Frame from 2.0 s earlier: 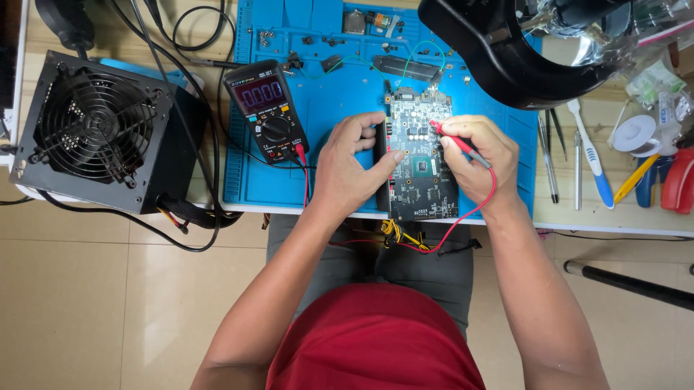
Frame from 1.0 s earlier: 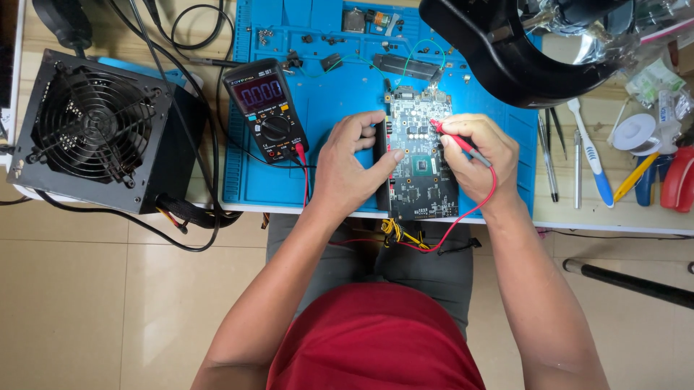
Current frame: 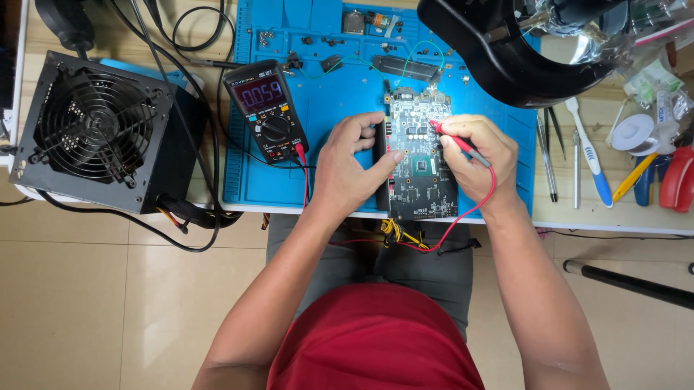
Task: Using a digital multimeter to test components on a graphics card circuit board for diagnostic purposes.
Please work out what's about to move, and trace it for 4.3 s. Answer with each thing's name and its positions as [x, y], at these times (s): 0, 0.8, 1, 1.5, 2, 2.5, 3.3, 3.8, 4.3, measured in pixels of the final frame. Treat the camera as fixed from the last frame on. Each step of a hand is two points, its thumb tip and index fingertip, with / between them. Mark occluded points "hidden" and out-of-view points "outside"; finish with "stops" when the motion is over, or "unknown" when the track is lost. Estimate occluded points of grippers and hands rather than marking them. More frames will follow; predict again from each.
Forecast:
left hand: [399, 155]/[378, 116] [399, 156]/[379, 116] [399, 156]/[379, 117] [399, 155]/[379, 115] [399, 155]/[378, 117] [399, 155]/[379, 117] [399, 155]/[379, 116] [399, 150]/[388, 120] [404, 181]/[410, 168]

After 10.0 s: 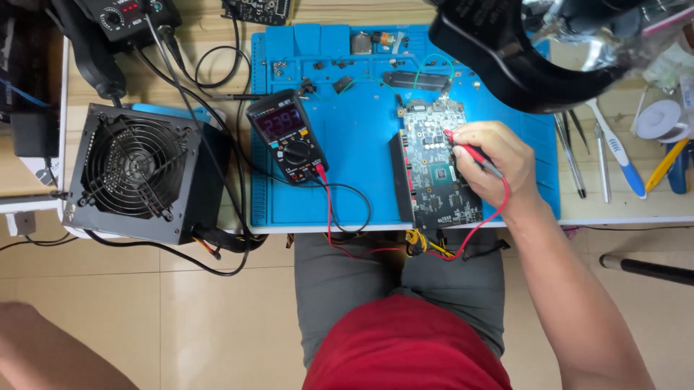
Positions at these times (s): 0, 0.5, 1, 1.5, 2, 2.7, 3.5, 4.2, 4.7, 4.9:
red multimeter probe: [475, 155] [482, 153] [499, 145] [499, 141] [478, 143] [481, 143] [506, 128] [493, 131] stops
right hand: [456, 145]/[454, 143] [463, 145]/[461, 140] [485, 137]/[475, 120] [484, 135]/[468, 130] [463, 145]/[454, 142] [469, 142]/[456, 136] [485, 112]/[476, 110] [463, 130]/[467, 126] stops

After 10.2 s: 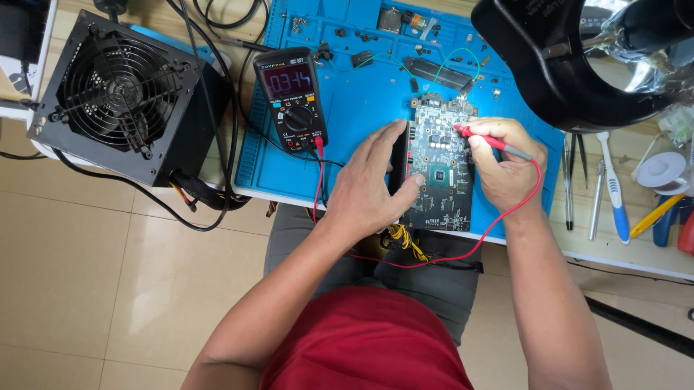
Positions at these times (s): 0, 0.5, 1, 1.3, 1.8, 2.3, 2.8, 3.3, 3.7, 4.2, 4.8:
red multimeter probe: [493, 142] [493, 141] [496, 140] [496, 140] [495, 140] [495, 141] [506, 120] [498, 104] stops
right hand: [468, 134]/[474, 131] [469, 134]/[475, 133] [471, 135]/[477, 128] [471, 134]/[476, 129] [469, 133]/[475, 130] [469, 133]/[474, 129] [479, 113]/[479, 115] [482, 95]/[484, 105] [481, 93]/[480, 103] [480, 95]/[481, 105] [484, 98]/[484, 108]

